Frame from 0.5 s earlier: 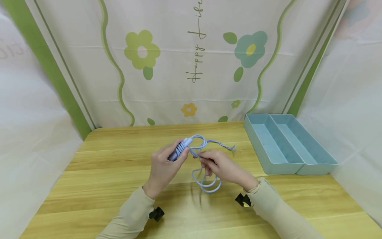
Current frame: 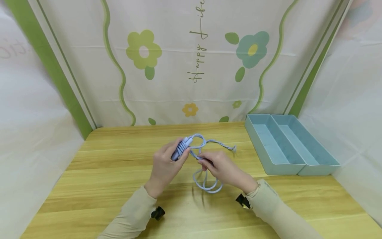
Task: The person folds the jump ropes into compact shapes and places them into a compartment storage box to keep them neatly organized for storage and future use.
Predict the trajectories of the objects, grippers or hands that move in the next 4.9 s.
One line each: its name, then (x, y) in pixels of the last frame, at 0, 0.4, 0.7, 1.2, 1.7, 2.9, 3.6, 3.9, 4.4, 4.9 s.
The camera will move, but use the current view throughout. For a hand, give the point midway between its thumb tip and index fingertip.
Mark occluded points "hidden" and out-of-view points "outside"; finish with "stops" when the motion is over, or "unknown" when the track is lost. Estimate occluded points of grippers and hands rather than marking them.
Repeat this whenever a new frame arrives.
light blue jump rope: (185, 144) (187, 147) (188, 148) (192, 154) stops
left hand: (186, 146) (189, 149) (190, 152) (193, 156) (194, 158) (194, 160) (189, 157) stops
right hand: (198, 164) (200, 168) (201, 167) (201, 168) (201, 167) (199, 170) (203, 162) (205, 157) (205, 161) (207, 159)

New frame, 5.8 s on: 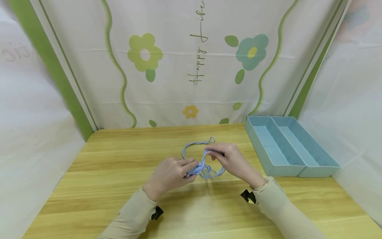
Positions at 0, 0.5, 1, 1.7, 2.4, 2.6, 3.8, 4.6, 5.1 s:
light blue jump rope: (199, 169) (202, 174) (202, 171) (202, 170) (201, 167) (198, 164) (192, 153) (191, 152) (189, 144)
left hand: (197, 171) (203, 174) (207, 174) (205, 172) (203, 169) (201, 166) (194, 156) (193, 154) (192, 145)
right hand: (206, 153) (205, 155) (205, 156) (206, 156) (205, 158) (205, 157) (210, 145) (210, 142) (208, 147)

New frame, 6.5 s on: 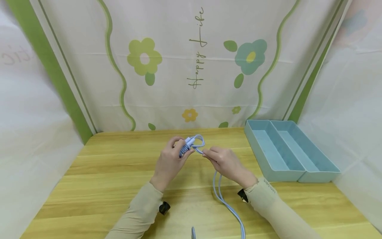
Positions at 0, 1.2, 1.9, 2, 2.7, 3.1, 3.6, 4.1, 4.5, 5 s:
light blue jump rope: (187, 145) (195, 151) (195, 153) (195, 154) (195, 157) (197, 162) (198, 162) (203, 170) stops
left hand: (189, 151) (193, 156) (194, 157) (194, 157) (194, 161) (199, 166) (198, 166) (205, 174) (203, 170) (205, 168)
right hand: (203, 157) (203, 157) (209, 154) (209, 155) (209, 156) (212, 158) (214, 159) (214, 161) (210, 162) (210, 167)

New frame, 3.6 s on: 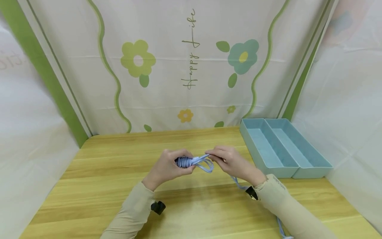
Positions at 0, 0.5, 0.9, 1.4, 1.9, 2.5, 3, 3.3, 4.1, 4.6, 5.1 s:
light blue jump rope: (192, 161) (198, 169) (194, 166) (196, 167) (194, 161) (192, 158) (190, 156) (191, 156) (188, 155) (189, 155) (191, 159)
left hand: (193, 166) (200, 173) (198, 169) (199, 167) (196, 161) (194, 160) (194, 156) (195, 158) (192, 155) (193, 156) (193, 160)
right hand: (208, 158) (208, 160) (204, 161) (205, 166) (202, 168) (200, 168) (200, 172) (201, 173) (202, 170) (202, 173) (204, 175)

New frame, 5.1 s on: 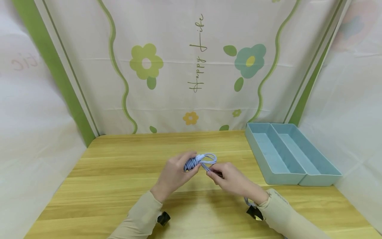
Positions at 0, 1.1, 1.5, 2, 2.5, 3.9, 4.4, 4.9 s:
light blue jump rope: (196, 161) (202, 168) (202, 168) (202, 172) (201, 172) (203, 178) (205, 179) (204, 165)
left hand: (198, 162) (203, 171) (202, 171) (201, 175) (200, 176) (204, 183) (208, 184) (207, 167)
right hand: (209, 178) (208, 183) (208, 184) (213, 184) (213, 182) (214, 173) stops

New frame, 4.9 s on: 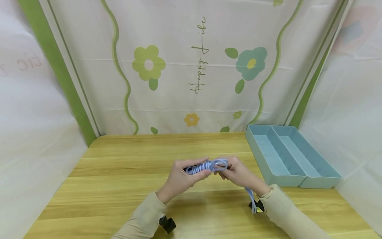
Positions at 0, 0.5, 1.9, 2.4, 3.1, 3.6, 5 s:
light blue jump rope: (205, 166) (200, 159) (192, 153) (197, 159) (202, 170) (203, 169) (207, 178)
left hand: (208, 168) (203, 160) (196, 154) (201, 160) (206, 172) (207, 172) (212, 182)
right hand: (215, 172) (213, 174) (204, 177) (207, 177) (211, 179) (211, 178) (214, 171)

